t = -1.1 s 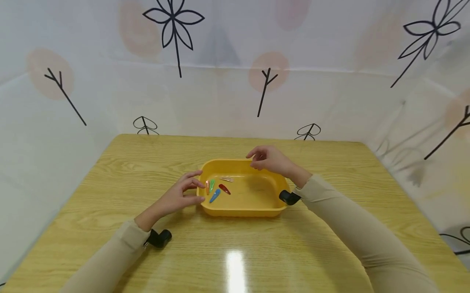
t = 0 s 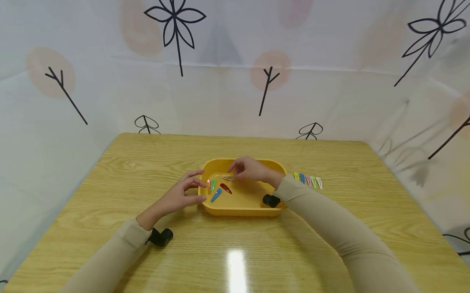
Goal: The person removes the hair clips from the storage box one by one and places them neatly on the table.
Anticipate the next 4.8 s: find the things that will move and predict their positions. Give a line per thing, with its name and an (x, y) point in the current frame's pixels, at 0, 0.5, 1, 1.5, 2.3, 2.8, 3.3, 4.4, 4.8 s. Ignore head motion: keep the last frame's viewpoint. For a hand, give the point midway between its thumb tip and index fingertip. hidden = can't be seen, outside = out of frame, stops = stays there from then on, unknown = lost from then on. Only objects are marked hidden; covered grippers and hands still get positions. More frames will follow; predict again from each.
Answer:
red hair clip: (225, 188) (225, 188) (226, 186) (227, 186) (229, 177) (237, 169) (249, 168) (287, 166) (301, 166)
right hand: (237, 177) (233, 185) (232, 187) (234, 188) (235, 178) (242, 171) (256, 169) (294, 167) (307, 167)

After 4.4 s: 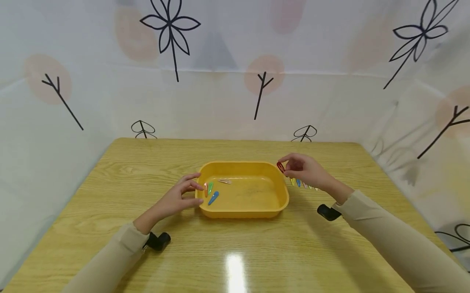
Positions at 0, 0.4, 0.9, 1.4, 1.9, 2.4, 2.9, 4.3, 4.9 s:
red hair clip: (281, 168) (295, 167) (308, 170) (318, 178) (319, 184) stops
right hand: (288, 168) (301, 168) (316, 170) (326, 178) (326, 183) (327, 183) (329, 172) (282, 154) (260, 160)

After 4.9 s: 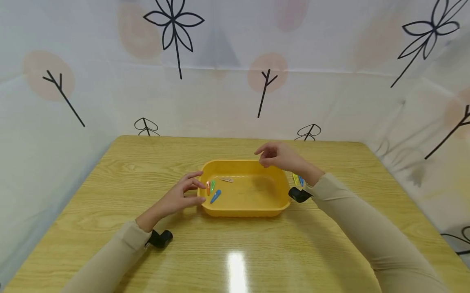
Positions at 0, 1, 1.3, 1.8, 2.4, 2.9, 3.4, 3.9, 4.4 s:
pale pink hair clip: (228, 179) (228, 179) (228, 179) (221, 183) (224, 188) (229, 190) (229, 187) (230, 177) (239, 171)
right hand: (264, 159) (239, 176) (238, 179) (231, 179) (228, 186) (237, 188) (238, 188) (236, 180) (245, 172)

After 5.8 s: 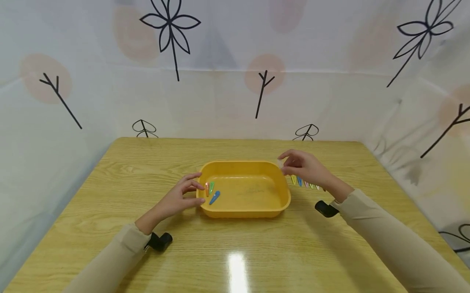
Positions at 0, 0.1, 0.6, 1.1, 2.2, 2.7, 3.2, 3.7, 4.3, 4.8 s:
pale pink hair clip: (281, 164) (284, 164) (299, 164) (313, 169) (330, 184) (328, 186) stops
right hand: (287, 165) (290, 165) (306, 165) (319, 169) (337, 182) (335, 183) (336, 174) (331, 160) (314, 156) (291, 155)

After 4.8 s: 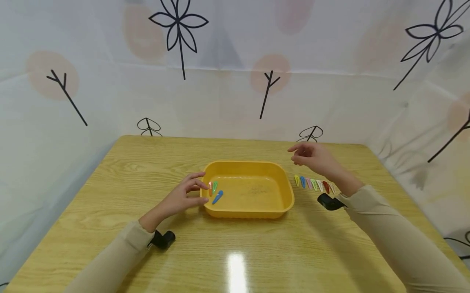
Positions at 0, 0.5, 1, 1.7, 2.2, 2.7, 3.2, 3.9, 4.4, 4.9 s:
blue hair clip: (218, 197) (218, 197) (218, 197) (218, 197) (217, 196) (217, 196) (215, 197) (219, 192) (227, 184) (233, 176)
right hand: (297, 156) (276, 157) (260, 162) (232, 182) (229, 191) (222, 197) (225, 193) (226, 192) (233, 184) (240, 177)

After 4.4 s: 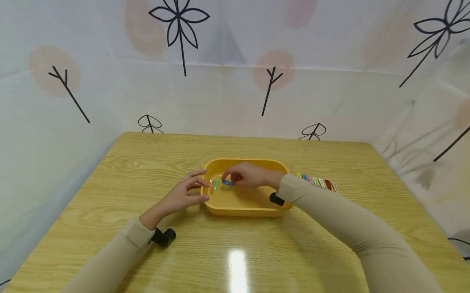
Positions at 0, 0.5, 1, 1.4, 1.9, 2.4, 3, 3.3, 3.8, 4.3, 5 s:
blue hair clip: (228, 182) (235, 174) (252, 170) (265, 168) (286, 166) (302, 166) (323, 169) (330, 173) (339, 181) (341, 187) (341, 187)
right hand: (235, 183) (242, 175) (258, 170) (271, 170) (293, 167) (310, 167) (330, 169) (337, 173) (347, 180) (350, 186) (352, 182)

